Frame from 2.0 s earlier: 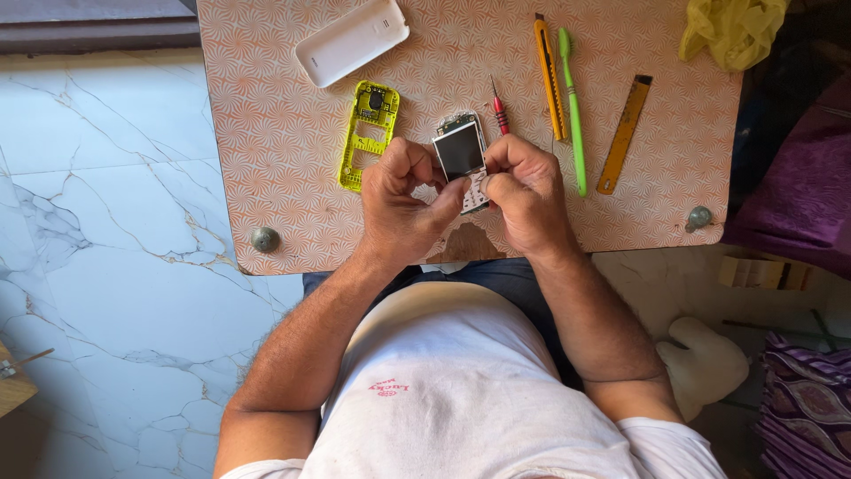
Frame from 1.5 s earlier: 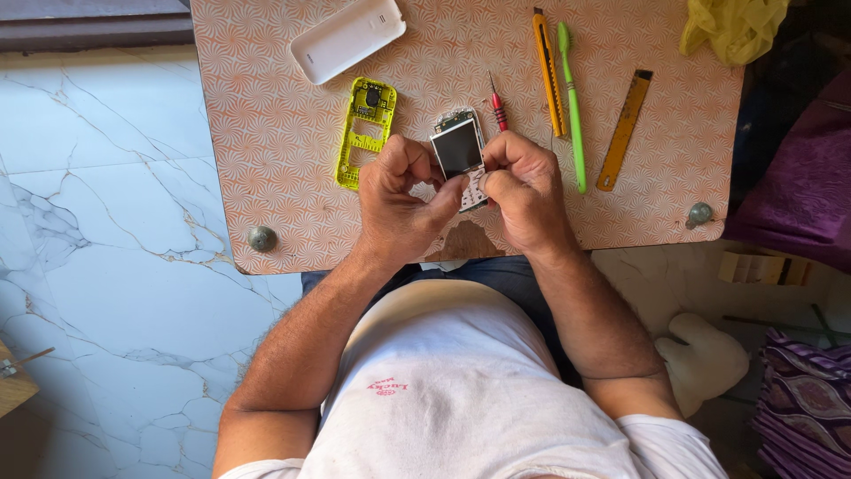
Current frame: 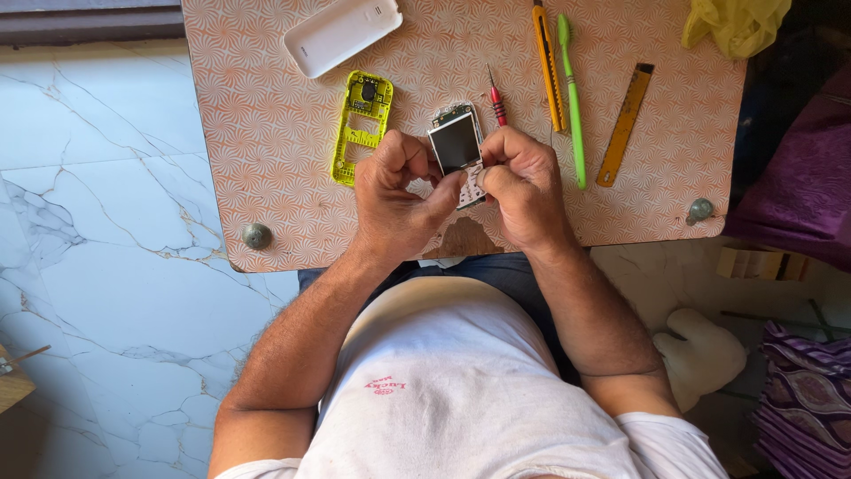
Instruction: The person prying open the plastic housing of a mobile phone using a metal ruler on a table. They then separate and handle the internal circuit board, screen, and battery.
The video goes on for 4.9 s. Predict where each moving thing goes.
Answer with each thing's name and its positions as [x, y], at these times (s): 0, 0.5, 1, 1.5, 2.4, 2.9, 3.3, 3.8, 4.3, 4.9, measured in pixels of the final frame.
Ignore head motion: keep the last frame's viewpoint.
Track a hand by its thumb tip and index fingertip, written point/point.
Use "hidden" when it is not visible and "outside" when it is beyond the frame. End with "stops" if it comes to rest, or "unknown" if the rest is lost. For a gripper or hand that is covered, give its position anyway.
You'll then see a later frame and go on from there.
green phone circuit board with screen: [459, 156] [459, 156] [453, 151] [433, 136] [443, 133] [445, 134] [441, 134] [410, 128] [420, 137] [374, 135]
black and white phone battery: hidden hidden hidden [442, 143] [513, 139] [498, 141] [496, 145] [496, 233] [544, 166] [544, 161]
left hand: [462, 181]/[420, 176] [461, 181]/[420, 176] [456, 174]/[414, 174] [445, 162]/[434, 129] [427, 146]/[435, 125] [425, 146]/[440, 125] [413, 140]/[434, 123] [395, 147]/[402, 120] [425, 159]/[413, 124] [378, 160]/[362, 125]
right hand: [474, 164]/[471, 161] [480, 172]/[478, 168] [466, 161]/[465, 155] [442, 194]/[454, 155] [537, 123]/[520, 106] [516, 133]/[505, 96] [523, 129]/[522, 108] [484, 207]/[479, 176] [542, 140]/[556, 131] [473, 177]/[490, 137]

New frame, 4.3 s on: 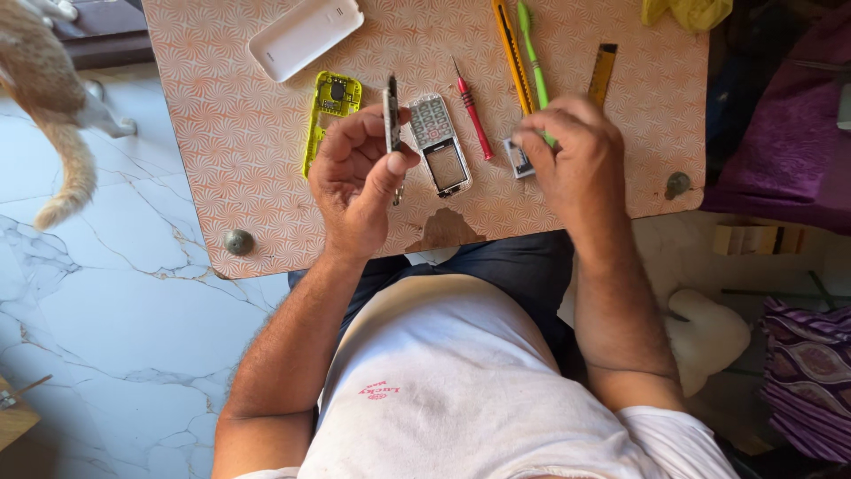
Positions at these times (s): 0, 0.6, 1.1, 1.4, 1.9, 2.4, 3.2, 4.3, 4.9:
green phone circuit board with screen: [394, 136] [347, 136] [337, 140] [335, 137] [358, 136] [404, 150] [422, 170] [423, 202] [428, 197]
white phone front housing with keypad: [439, 145] [439, 143] [412, 75] [413, 66] stops
small red screwdriver: [472, 110] [472, 110] [472, 110] [472, 110] [494, 98] [496, 77] stops
left hand: [399, 156]/[386, 124] [352, 160]/[335, 127] [343, 158]/[323, 126] [339, 156]/[322, 123] [347, 154]/[349, 122] [364, 140]/[407, 130] [385, 153]/[427, 156] [389, 179]/[439, 192] [393, 171]/[442, 182]
right hand: [516, 132]/[528, 122] [452, 173]/[465, 131] [451, 61]/[417, 35] [462, 86]/[464, 57] [475, 79]/[492, 79] [459, 120]/[452, 75] [479, 138]/[472, 116] [473, 196]/[478, 172] [482, 182]/[485, 158]

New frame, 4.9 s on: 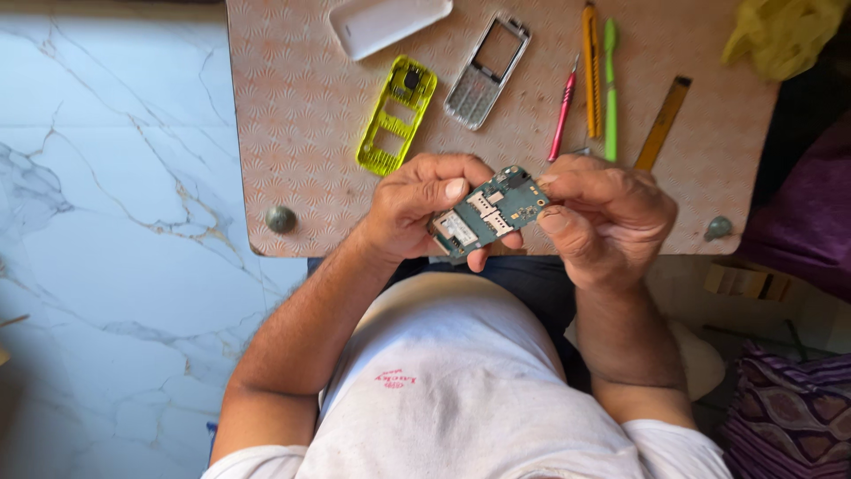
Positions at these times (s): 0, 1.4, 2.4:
green phone circuit board with screen: [488, 213] [494, 197] [497, 189]
left hand: [455, 180]/[498, 197] [463, 179]/[504, 172] [487, 197]/[498, 163]
right hand: [552, 209]/[558, 184] [561, 170]/[556, 154] [564, 138]/[560, 129]

